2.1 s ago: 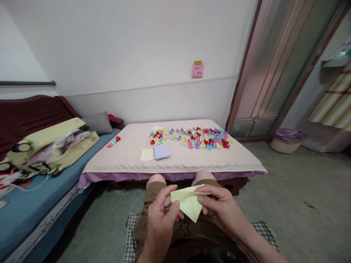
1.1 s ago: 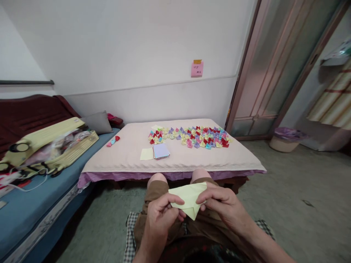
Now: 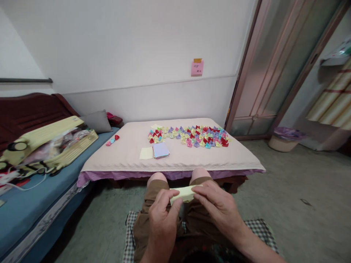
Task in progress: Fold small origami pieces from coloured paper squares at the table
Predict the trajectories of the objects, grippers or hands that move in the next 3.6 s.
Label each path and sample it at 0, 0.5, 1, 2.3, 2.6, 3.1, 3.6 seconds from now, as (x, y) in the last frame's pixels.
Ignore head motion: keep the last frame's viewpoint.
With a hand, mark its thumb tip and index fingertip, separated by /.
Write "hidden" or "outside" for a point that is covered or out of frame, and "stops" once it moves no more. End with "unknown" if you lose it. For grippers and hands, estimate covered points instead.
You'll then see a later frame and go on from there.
pale yellow folded origami paper: (184, 195) (184, 197) (186, 199) (180, 174) (181, 173) (187, 174) (188, 175)
left hand: (179, 198)/(181, 195) (179, 196)/(181, 199) (177, 196)/(177, 202) (175, 172)/(174, 179) (176, 171)/(175, 177) (181, 170)/(179, 177) (182, 170)/(180, 178)
right hand: (197, 194)/(191, 192) (199, 191)/(199, 197) (197, 194)/(197, 199) (184, 169)/(188, 177) (185, 166)/(188, 174) (194, 170)/(196, 176) (194, 170)/(196, 177)

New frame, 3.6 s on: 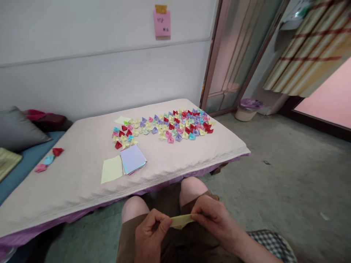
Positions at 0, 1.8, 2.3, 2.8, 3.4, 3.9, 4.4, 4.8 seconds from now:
pale yellow folded origami paper: (181, 221) hidden hidden (188, 189) (197, 184) (168, 127) (157, 137) (172, 139)

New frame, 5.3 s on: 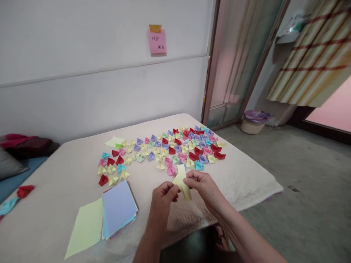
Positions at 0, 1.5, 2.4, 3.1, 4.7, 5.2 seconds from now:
pale yellow folded origami paper: (182, 182) (178, 183) (174, 185) (179, 184) stops
left hand: (179, 185)/(180, 192) (179, 186)/(179, 190) (165, 189)/(169, 180) (172, 182)/(174, 180) unknown
right hand: (185, 179)/(187, 182) (181, 180)/(183, 187) (186, 188)/(180, 177) (182, 181)/(184, 177) (184, 182)/(186, 178) (183, 183)/(185, 179)

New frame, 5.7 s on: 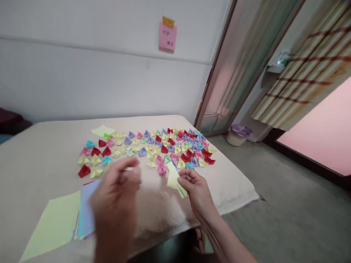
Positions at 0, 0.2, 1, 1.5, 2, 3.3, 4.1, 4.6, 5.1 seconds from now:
pale yellow folded origami paper: (175, 180) (176, 179) (178, 178) (178, 189) (175, 189) (173, 197) (172, 187) (172, 187) (172, 184)
left hand: (146, 171)/(143, 167) (172, 177)/(169, 181) (171, 186)/(173, 194) (171, 182)/(170, 181) (170, 182)/(171, 180) (171, 181)/(172, 187) (165, 181)/(169, 178) (166, 181)/(168, 179) (169, 183)/(172, 182)
right hand: (178, 179)/(181, 175) (178, 178)/(181, 175) (180, 178)/(182, 173) (177, 180)/(180, 181) (174, 183)/(176, 183) (172, 189)/(172, 179) (174, 185)/(174, 174) stops

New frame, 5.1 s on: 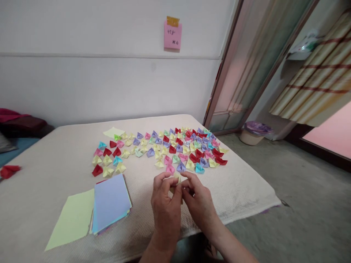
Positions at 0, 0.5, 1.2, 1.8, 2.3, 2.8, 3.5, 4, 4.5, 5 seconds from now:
pale yellow folded origami paper: (179, 186) (178, 192) (177, 193) (180, 195) (180, 196) (181, 196) (178, 198) (177, 199) (177, 201) (179, 205)
left hand: (176, 184)/(179, 183) (175, 180)/(177, 184) (175, 181)/(172, 190) (173, 178)/(175, 184) (177, 183)/(174, 180) (176, 183)/(179, 183) (174, 181)/(171, 179) (169, 183)/(173, 182) (174, 184)/(170, 179) (170, 189)/(171, 185)
right hand: (182, 187)/(180, 175) (179, 189)/(177, 177) (179, 188)/(179, 180) (181, 189)/(181, 181) (181, 191)/(181, 182) (181, 189)/(181, 182) (177, 190)/(177, 184) (176, 189)/(176, 186) (175, 192)/(176, 187) (174, 192)/(173, 187)

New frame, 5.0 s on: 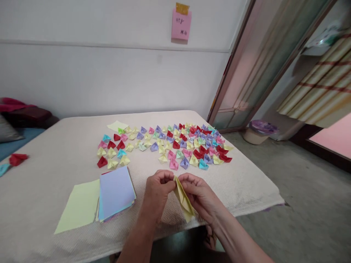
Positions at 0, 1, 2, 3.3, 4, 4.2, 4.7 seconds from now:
pale yellow folded origami paper: (184, 199) (191, 204) (183, 185) (184, 185) (182, 185) (182, 183) (183, 181)
left hand: (176, 182)/(177, 179) (180, 184)/(182, 193) (178, 177)/(178, 184) (179, 176)/(181, 174) (178, 175)/(180, 175) (180, 176)/(178, 173) (183, 176)/(181, 173)
right hand: (180, 185)/(179, 181) (183, 195)/(183, 187) (188, 185)/(186, 185) (184, 182)/(182, 179) (184, 183)/(184, 180) (184, 181)/(183, 179) (186, 180)/(183, 177)

